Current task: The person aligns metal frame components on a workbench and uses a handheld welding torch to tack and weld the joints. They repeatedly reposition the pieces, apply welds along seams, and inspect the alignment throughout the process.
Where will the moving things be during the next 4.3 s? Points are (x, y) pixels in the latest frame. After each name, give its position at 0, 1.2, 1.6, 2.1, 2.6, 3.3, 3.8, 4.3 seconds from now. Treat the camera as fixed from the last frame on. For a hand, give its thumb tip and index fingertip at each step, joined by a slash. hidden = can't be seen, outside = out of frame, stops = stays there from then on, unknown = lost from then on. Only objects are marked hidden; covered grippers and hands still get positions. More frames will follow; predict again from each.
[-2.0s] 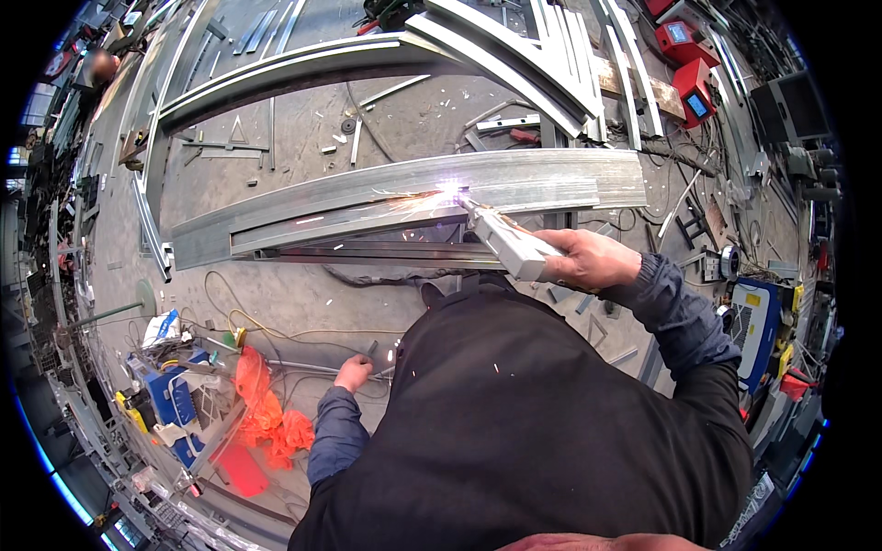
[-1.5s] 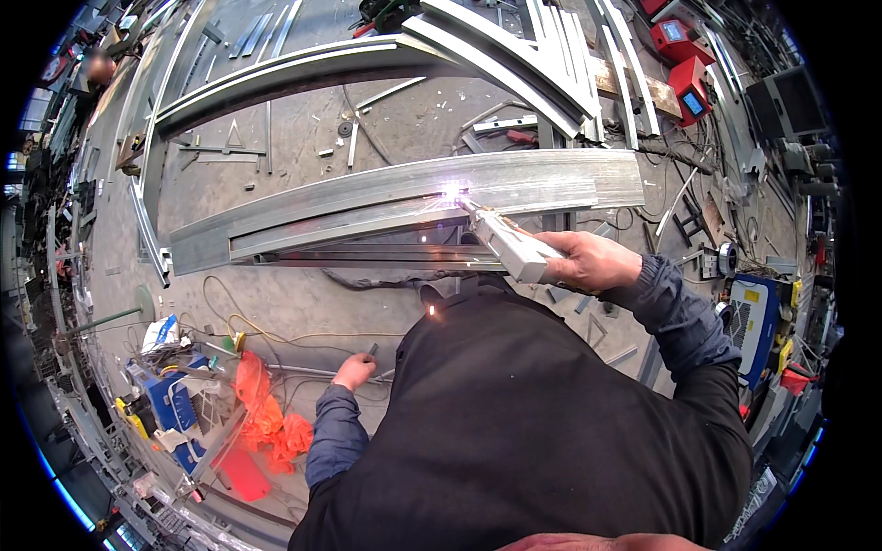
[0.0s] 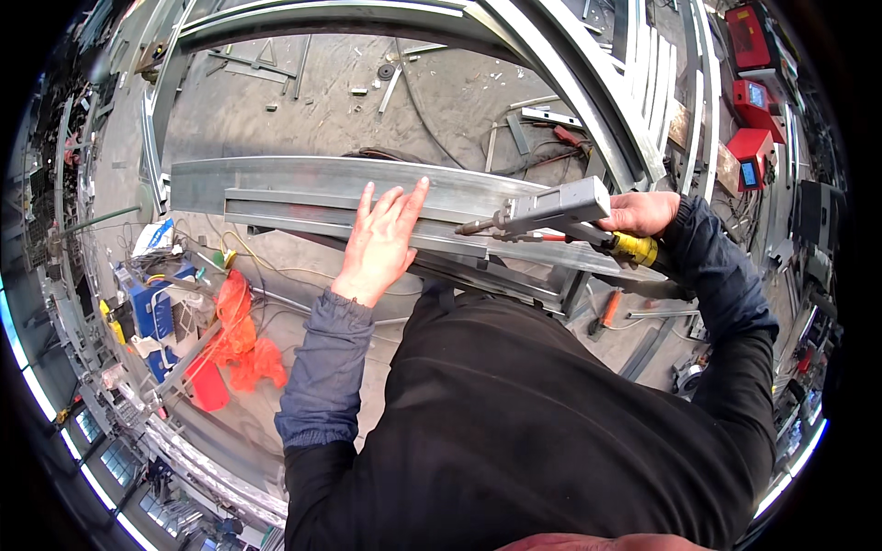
handheld laser welding torch: (558, 212) (556, 207) (557, 209) (560, 209) (559, 213) (577, 160) (548, 142) (550, 135)
left hand: (410, 250)/(424, 178) (426, 243)/(387, 160) (328, 242)/(240, 184) (323, 267)/(262, 210) unknown
right hand: (593, 219)/(584, 232) (586, 209)/(578, 235) (589, 211)/(579, 234) (591, 212)/(583, 235) (588, 219)/(579, 235) (586, 172)/(577, 181) (554, 168)/(557, 150) (563, 166)/(573, 146)

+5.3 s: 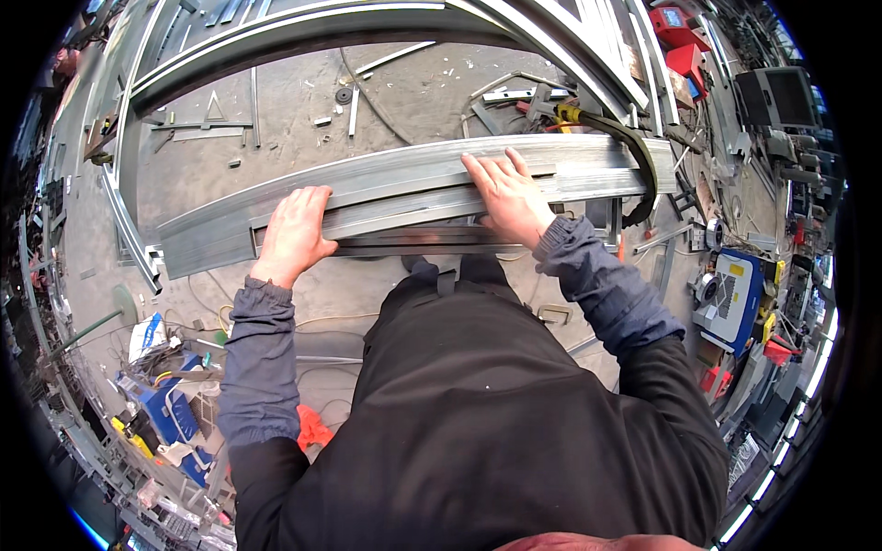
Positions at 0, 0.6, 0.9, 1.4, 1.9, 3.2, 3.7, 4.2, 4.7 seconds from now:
handheld laser welding torch: (554, 110) (554, 110) (554, 110) (554, 110) (554, 110) (554, 110) (553, 112) (559, 105) (579, 130)
galvanized steel channel piece: (405, 208) (399, 182) (397, 179) (398, 172) (394, 159) (389, 183) (411, 149) stops
left hand: (328, 239)/(327, 196) (327, 217)/(333, 178) (331, 200)/(329, 174) (333, 193)/(331, 156) (324, 187)/(326, 162) (450, 185)/(436, 134) (441, 225)/(406, 187) (531, 201)/(514, 161) (637, 184)/(637, 185)
right hand: (487, 216)/(469, 156) (477, 189)/(464, 152) (471, 178)/(464, 140) (471, 172)/(460, 131) (479, 146)/(467, 133) (607, 123)/(612, 108) (595, 133)/(606, 124) (616, 149)/(618, 134) (651, 250)/(668, 228)

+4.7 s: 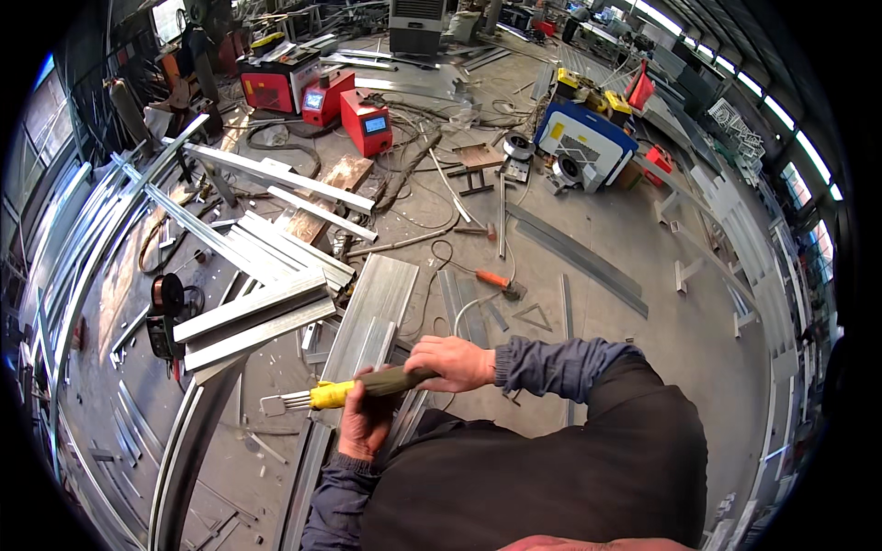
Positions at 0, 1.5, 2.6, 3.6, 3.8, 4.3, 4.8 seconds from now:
handheld laser welding torch: (306, 399) (270, 490) (320, 520) stops
left hand: (357, 385)/(368, 367) (323, 506)/(295, 504) (319, 468)/(283, 467) (310, 525)/(279, 490) stops
right hand: (422, 389)/(407, 368) (300, 527)/(299, 518) outside outside/(301, 549) stops

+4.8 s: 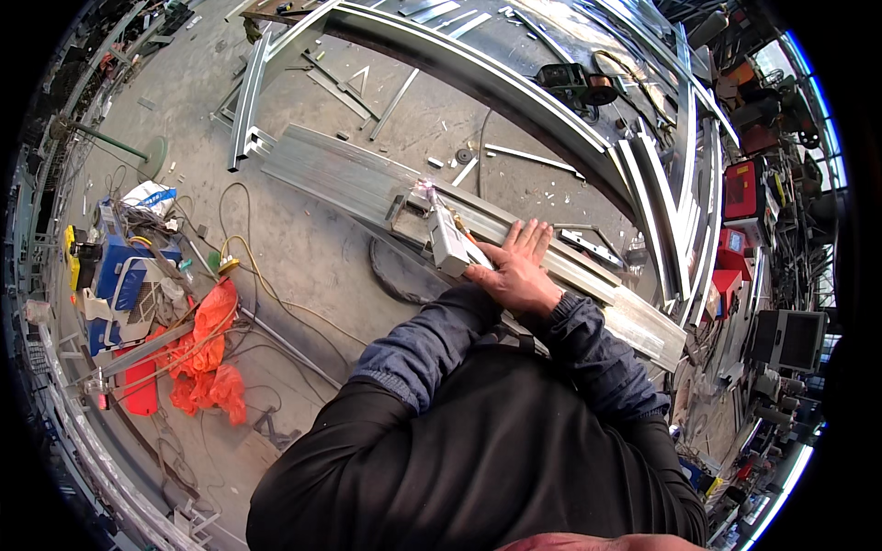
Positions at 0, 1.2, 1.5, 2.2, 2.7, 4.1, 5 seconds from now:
handheld laser welding torch: (448, 238) (454, 242) (524, 250) (508, 164) (490, 170) (491, 175) (498, 176)
left hand: (486, 248)/(520, 220) (525, 251)/(542, 225) (545, 269)/(548, 236) (545, 281)/(542, 245) (541, 289)/(544, 247) (538, 287)/(541, 247) (538, 282)/(541, 245)
right hand: (466, 270)/(474, 237) (474, 278)/(478, 246) (551, 289)/(535, 274) (530, 172)/(530, 206) (514, 176)/(512, 211) (517, 181)/(515, 218) (523, 180)/(522, 221)

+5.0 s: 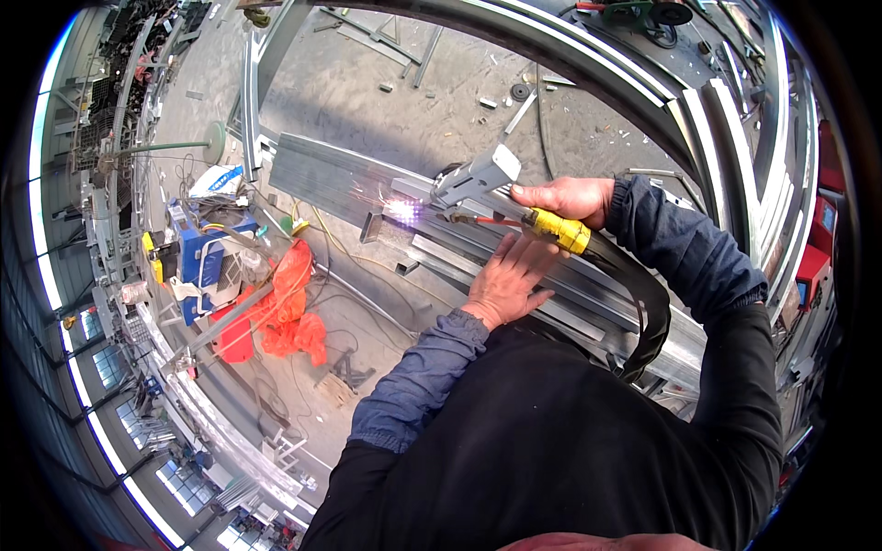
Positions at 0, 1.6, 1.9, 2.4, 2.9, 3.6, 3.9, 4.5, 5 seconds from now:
handheld laser welding torch: (482, 180) (547, 333) (546, 333) (548, 335) (551, 336) (555, 340) (557, 341) (559, 342) (668, 366)
left hand: (552, 293)/(558, 250) (508, 295)/(500, 251) (511, 297)/(501, 249) unknown
right hand: (510, 188)/(522, 232) (557, 380)/(561, 344) (557, 380)/(558, 346) (559, 376)/(563, 343) (563, 378)/(564, 345) (567, 382)/(566, 346) (569, 381)/(569, 346) (571, 379)/(572, 341) (674, 433)/(663, 394)

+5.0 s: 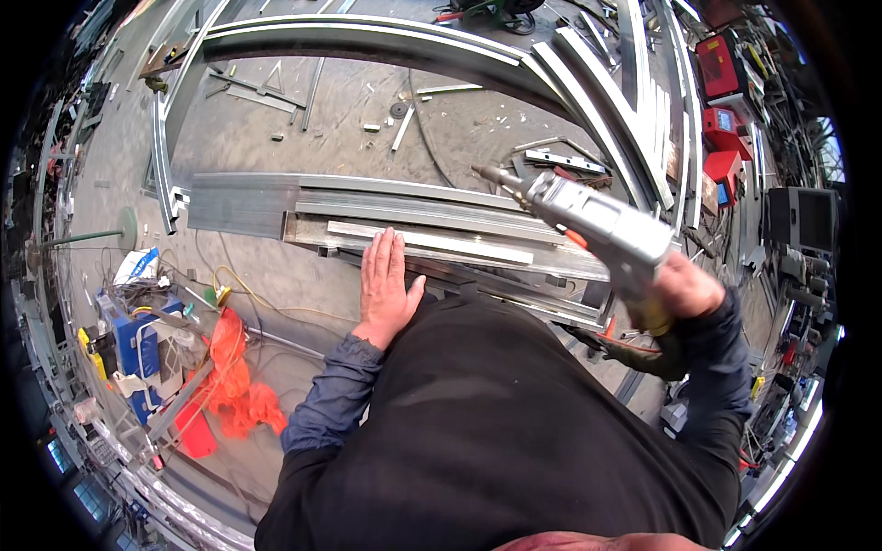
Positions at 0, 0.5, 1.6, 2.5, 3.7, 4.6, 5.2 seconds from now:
handheld laser welding torch: (595, 223) (525, 179) (504, 178) (508, 180) (527, 177) (590, 302) (568, 291)
left hand: (422, 279)/(397, 233) (429, 268)/(395, 226) (391, 314)/(356, 288) (360, 362)/(354, 364) (367, 358)/(364, 362) (495, 249)/(502, 204) (498, 237)/(501, 173)
right hand: (639, 272)/(608, 256) (559, 177)/(562, 217) (536, 173)/(525, 214) (540, 177)/(540, 219) (561, 177)/(559, 220) (603, 335)/(593, 311) (588, 326)/(581, 295)

